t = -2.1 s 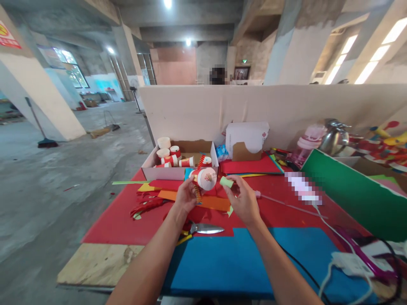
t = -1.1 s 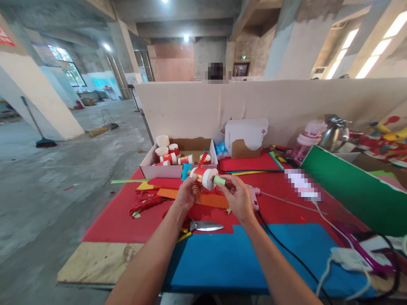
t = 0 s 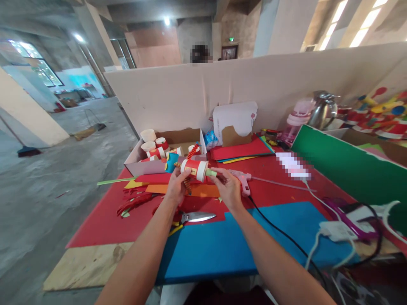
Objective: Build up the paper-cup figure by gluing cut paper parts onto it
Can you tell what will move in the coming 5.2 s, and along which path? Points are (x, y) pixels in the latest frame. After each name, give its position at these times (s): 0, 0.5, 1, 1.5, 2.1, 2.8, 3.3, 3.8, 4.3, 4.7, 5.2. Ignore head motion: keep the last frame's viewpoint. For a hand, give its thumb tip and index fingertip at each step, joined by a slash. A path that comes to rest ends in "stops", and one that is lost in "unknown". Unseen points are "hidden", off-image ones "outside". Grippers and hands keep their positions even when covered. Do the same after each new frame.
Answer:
paper-cup figure with blue head: (193, 169) (196, 171) (197, 172) (199, 173) stops
left hand: (191, 169)/(187, 168) (196, 171)/(189, 165) (199, 174)/(192, 165) (201, 177)/(194, 164) stops
right hand: (211, 177)/(210, 170) (212, 178)/(211, 172) (209, 182)/(209, 175) (208, 183)/(208, 178) stops

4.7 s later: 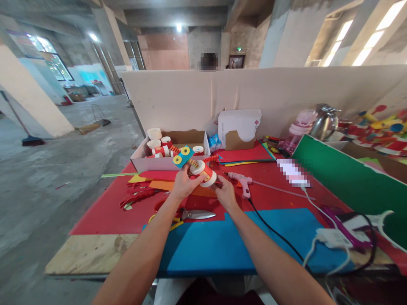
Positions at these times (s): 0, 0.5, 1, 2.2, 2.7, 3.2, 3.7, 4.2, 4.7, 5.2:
paper-cup figure with blue head: (202, 173) (202, 173) (203, 173) (203, 173) (203, 173) (203, 172) (203, 172) (203, 173) (202, 170) (200, 163)
left hand: (206, 175)/(198, 165) (205, 174)/(198, 165) (206, 175)/(198, 165) (205, 175)/(197, 164) (205, 174)/(197, 163) (205, 175)/(197, 165) (205, 175)/(197, 164) (205, 174)/(198, 163) (204, 172)/(196, 162) (201, 163)/(195, 154)

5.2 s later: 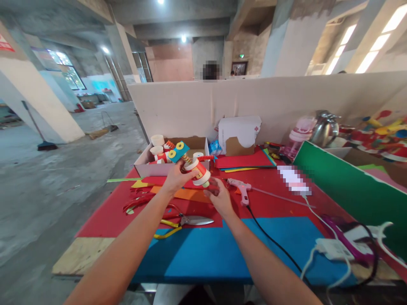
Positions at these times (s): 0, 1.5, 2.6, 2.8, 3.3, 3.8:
paper-cup figure with blue head: (197, 170) (199, 140) stops
left hand: (199, 170)/(194, 160) (199, 145)/(199, 140) (197, 145)/(196, 140) (194, 144)/(192, 139) (181, 153)/(183, 144) (191, 181)/(197, 179)
right hand: (205, 190)/(209, 179) (205, 191)/(200, 192) (205, 191)/(200, 192) (205, 191)/(199, 192) (203, 191)/(199, 192) (198, 194)/(196, 201)

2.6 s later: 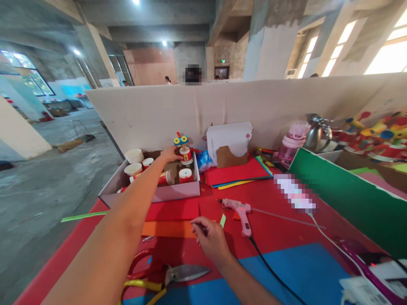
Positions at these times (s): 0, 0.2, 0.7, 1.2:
left hand: (183, 158)/(182, 152) (179, 157)/(176, 151) (161, 176)/(163, 163) (176, 216)/(183, 210)
right hand: (195, 224)/(189, 225) (195, 224)/(188, 225) (193, 225)/(187, 226) (186, 233)/(185, 241)

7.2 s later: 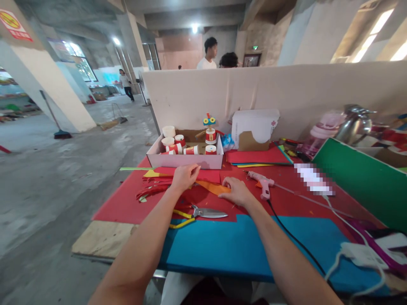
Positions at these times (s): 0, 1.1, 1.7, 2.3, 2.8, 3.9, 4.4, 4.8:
orange paper strip: (207, 186) (200, 170) (193, 168) (189, 166) (189, 166) (189, 166) (187, 170) (195, 164)
red and yellow handled scissors: (195, 213) (195, 213) (195, 213) (195, 213) (203, 212) (135, 214) (139, 207) (139, 207)
left hand: (199, 167)/(198, 172) (177, 166)/(182, 167) (174, 163)/(182, 163) (171, 173)/(184, 167) (203, 205)/(208, 202) (124, 224)/(137, 210) (172, 173)/(178, 172) (175, 165)/(175, 170)
right hand: (220, 194)/(222, 187) (235, 167)/(235, 173) (237, 173)/(233, 179) (232, 206)/(233, 196) (237, 203)/(235, 198) (242, 201)/(232, 197) (243, 203)/(234, 201) (241, 204)/(232, 201)

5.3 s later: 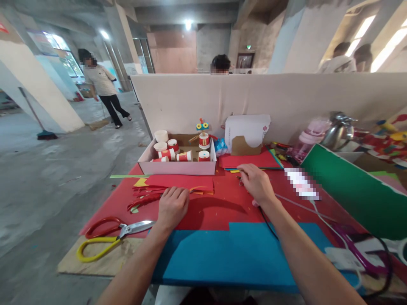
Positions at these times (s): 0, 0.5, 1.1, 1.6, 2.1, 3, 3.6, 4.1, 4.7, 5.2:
orange paper strip: (210, 191) (207, 196) (211, 222) (211, 219) (212, 220) (185, 214) (167, 210) (167, 211) (173, 209) (173, 209)
left hand: (187, 193)/(189, 194) (190, 196)/(192, 197) (199, 224)/(203, 221) (201, 223)/(201, 225) (202, 226)/(203, 225) unknown
right hand: (242, 171)/(235, 169) (229, 174)/(224, 168) (224, 224)/(218, 221) (213, 224)/(212, 224) (218, 224)/(216, 224) (232, 232)/(226, 230) stops

